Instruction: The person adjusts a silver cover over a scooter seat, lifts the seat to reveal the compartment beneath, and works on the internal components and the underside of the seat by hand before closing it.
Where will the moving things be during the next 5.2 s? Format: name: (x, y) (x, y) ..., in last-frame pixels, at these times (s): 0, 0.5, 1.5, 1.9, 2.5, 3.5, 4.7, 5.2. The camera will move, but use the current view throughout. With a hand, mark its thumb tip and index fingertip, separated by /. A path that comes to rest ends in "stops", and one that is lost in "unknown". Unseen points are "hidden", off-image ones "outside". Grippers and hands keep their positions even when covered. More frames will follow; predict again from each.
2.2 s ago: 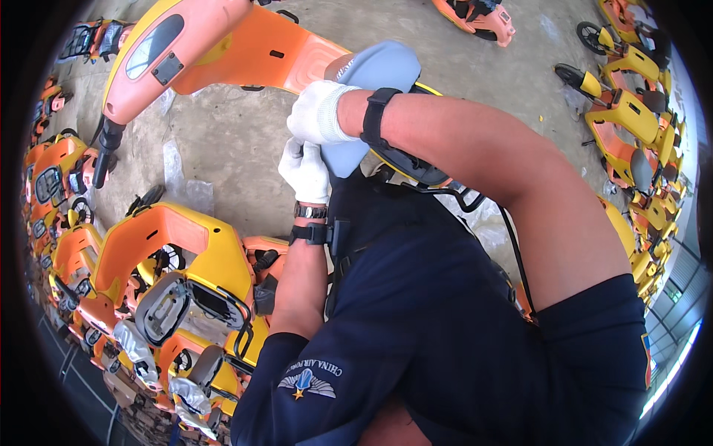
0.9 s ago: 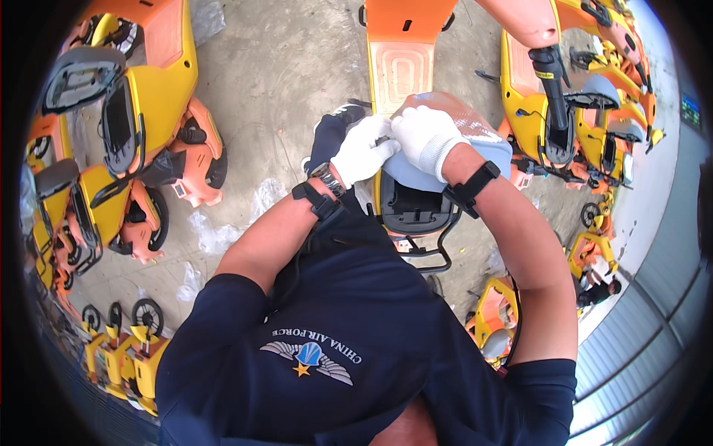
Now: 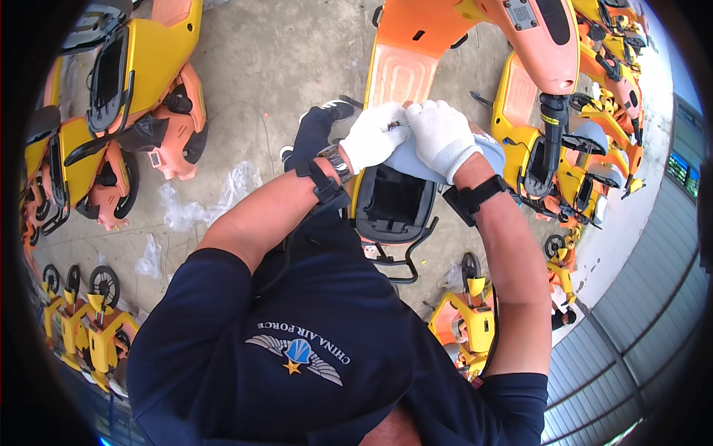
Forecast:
silver and gray seat cover: (432, 154) (420, 163) (425, 106) (416, 158) (403, 189) (393, 206) (396, 201) (395, 200)
hinged gray scooter seat: (430, 158) (430, 158) (428, 141) (416, 163) (396, 192) (395, 199) stops
left hand: (409, 135)/(410, 125) (405, 140)/(403, 137) (368, 81)/(361, 80) (356, 137)/(356, 130) (381, 137)/(367, 126) (360, 155)/(354, 168) (377, 166)/(355, 177) (370, 150)/(369, 151)
right hand: (419, 127)/(418, 121) (414, 130)/(413, 132) (484, 142)/(481, 125) (464, 188)/(460, 175) (452, 223)/(448, 216) (444, 189)/(441, 181) (438, 158)/(434, 160) (428, 147)/(424, 149)

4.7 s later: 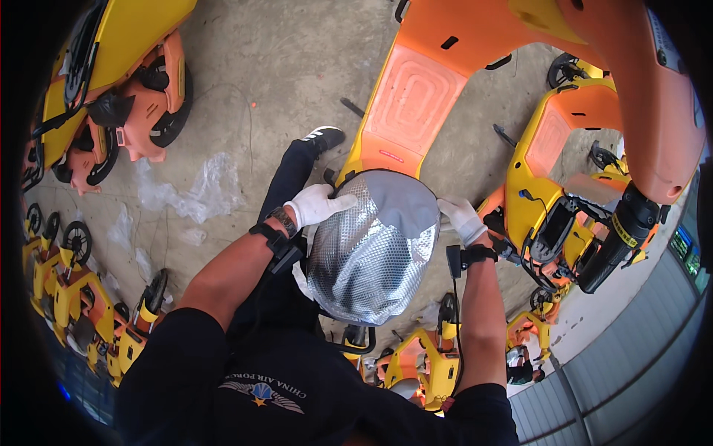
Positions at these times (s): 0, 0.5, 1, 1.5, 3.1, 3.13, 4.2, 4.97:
left hand: (358, 199)/(330, 204) (356, 175)/(354, 176) (355, 165)/(354, 166) (353, 177)/(360, 175) (356, 168)/(359, 164) (357, 168)/(359, 164) (384, 172)/(377, 169) (385, 167)/(373, 162)
right hand: (440, 201)/(433, 202) (430, 186)/(425, 186) (420, 179)/(415, 179) (419, 176)/(412, 174) (413, 179)/(404, 173) (407, 177)/(400, 172) (406, 185)/(403, 178) (399, 169)/(399, 168)

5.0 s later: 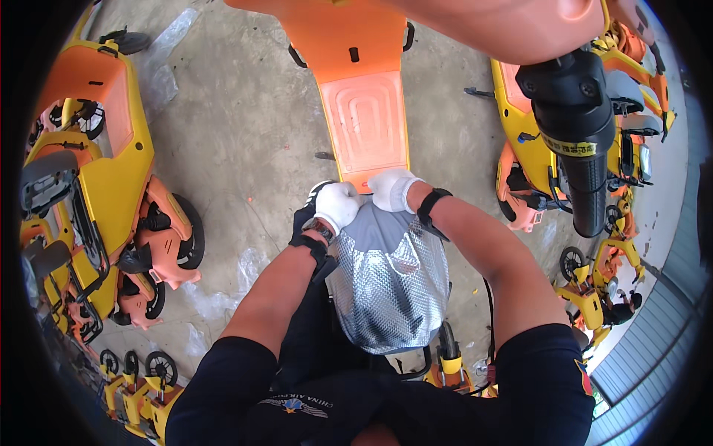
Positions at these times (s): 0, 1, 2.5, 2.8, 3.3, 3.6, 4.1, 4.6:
left hand: (367, 200)/(356, 201) (365, 197)/(374, 191) (389, 194)/(390, 196) (390, 196)/(392, 197) (377, 203)/(378, 201) (387, 195)/(388, 195) (380, 195)/(379, 196) (328, 211)/(329, 209)
right hand: (379, 195)/(382, 193) (416, 204)/(415, 200) (427, 226)/(425, 225) (420, 226)/(418, 227) (414, 218)/(414, 222) (413, 214)/(411, 218) (410, 214)/(406, 218) (414, 263)/(423, 237)

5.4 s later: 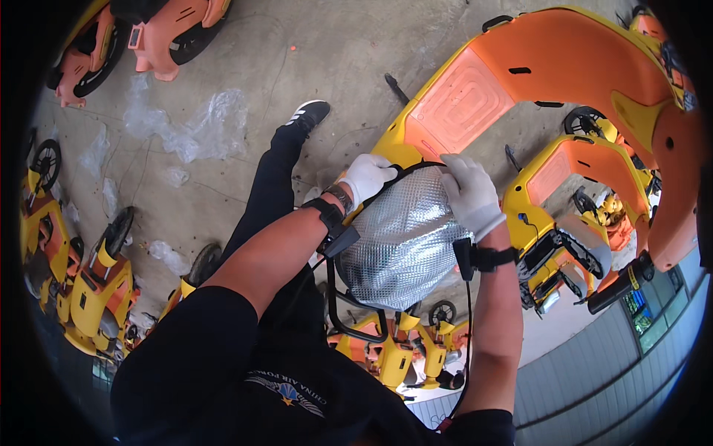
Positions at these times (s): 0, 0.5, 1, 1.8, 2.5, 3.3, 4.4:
silver and gray seat cover: (401, 236) (407, 240) (406, 243) (412, 235) (416, 232) (420, 236) (404, 205)
hinged gray scooter seat: (401, 236) (401, 236) (401, 236) (401, 236) (401, 236) (401, 236) (399, 207)
left hand: (396, 172)/(394, 172) (395, 149)/(396, 153) (411, 175)/(406, 174) (411, 175)/(407, 171) (406, 174)/(408, 169) (427, 238)/(443, 197) (345, 205)/(333, 195)
right hand: (450, 177)/(447, 159) (423, 171)/(419, 167) (419, 168)/(418, 164) (424, 165)/(414, 163) (449, 170)/(441, 171) (473, 225)/(485, 209) (413, 262)/(400, 251)

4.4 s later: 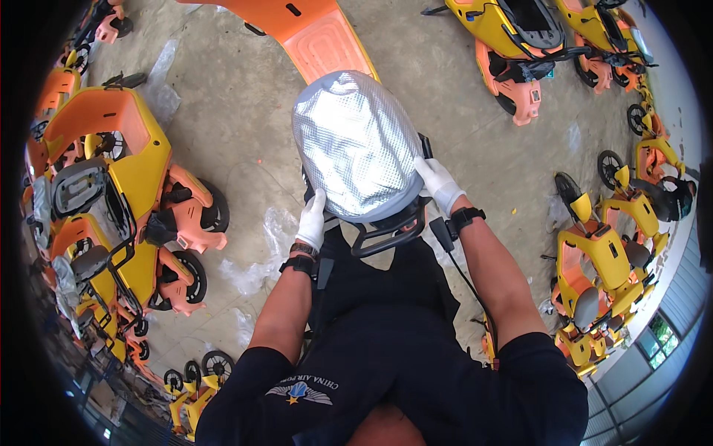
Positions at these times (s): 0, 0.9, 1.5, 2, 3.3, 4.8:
silver and gray seat cover: (356, 145) (289, 51) (297, 47) (319, 111) (333, 124) (359, 153)
hinged gray scooter seat: (359, 149) (301, 72) (300, 61) (321, 117) (333, 128) (360, 155)
left hand: (321, 190)/(330, 194) (260, 101)/(228, 70) (270, 101)/(244, 60) (271, 162)/(265, 134) (327, 93)/(332, 72) (352, 133)/(359, 101)
right hand: (416, 160)/(416, 167) (367, 78)/(369, 71) (356, 50)/(336, 61) (352, 129)/(349, 125) (354, 154)/(355, 158) (419, 225)/(423, 214)

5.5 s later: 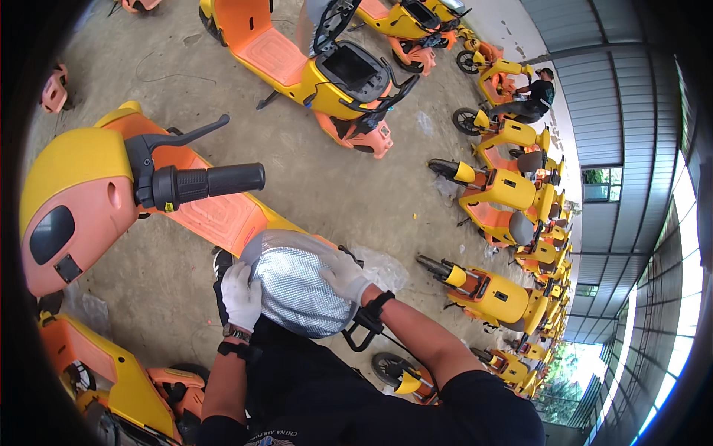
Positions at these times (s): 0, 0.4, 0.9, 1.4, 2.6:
silver and gray seat cover: (301, 283) (290, 295) (297, 289) stops
left hand: (259, 283)/(250, 269) (227, 276)/(238, 283) (237, 275)/(248, 282) (250, 289)/(246, 285) (247, 293)/(245, 286)
right hand: (326, 271)/(326, 260) (273, 240)/(278, 244) (274, 233)/(275, 227) (265, 243)/(264, 236) (277, 228)/(282, 226)

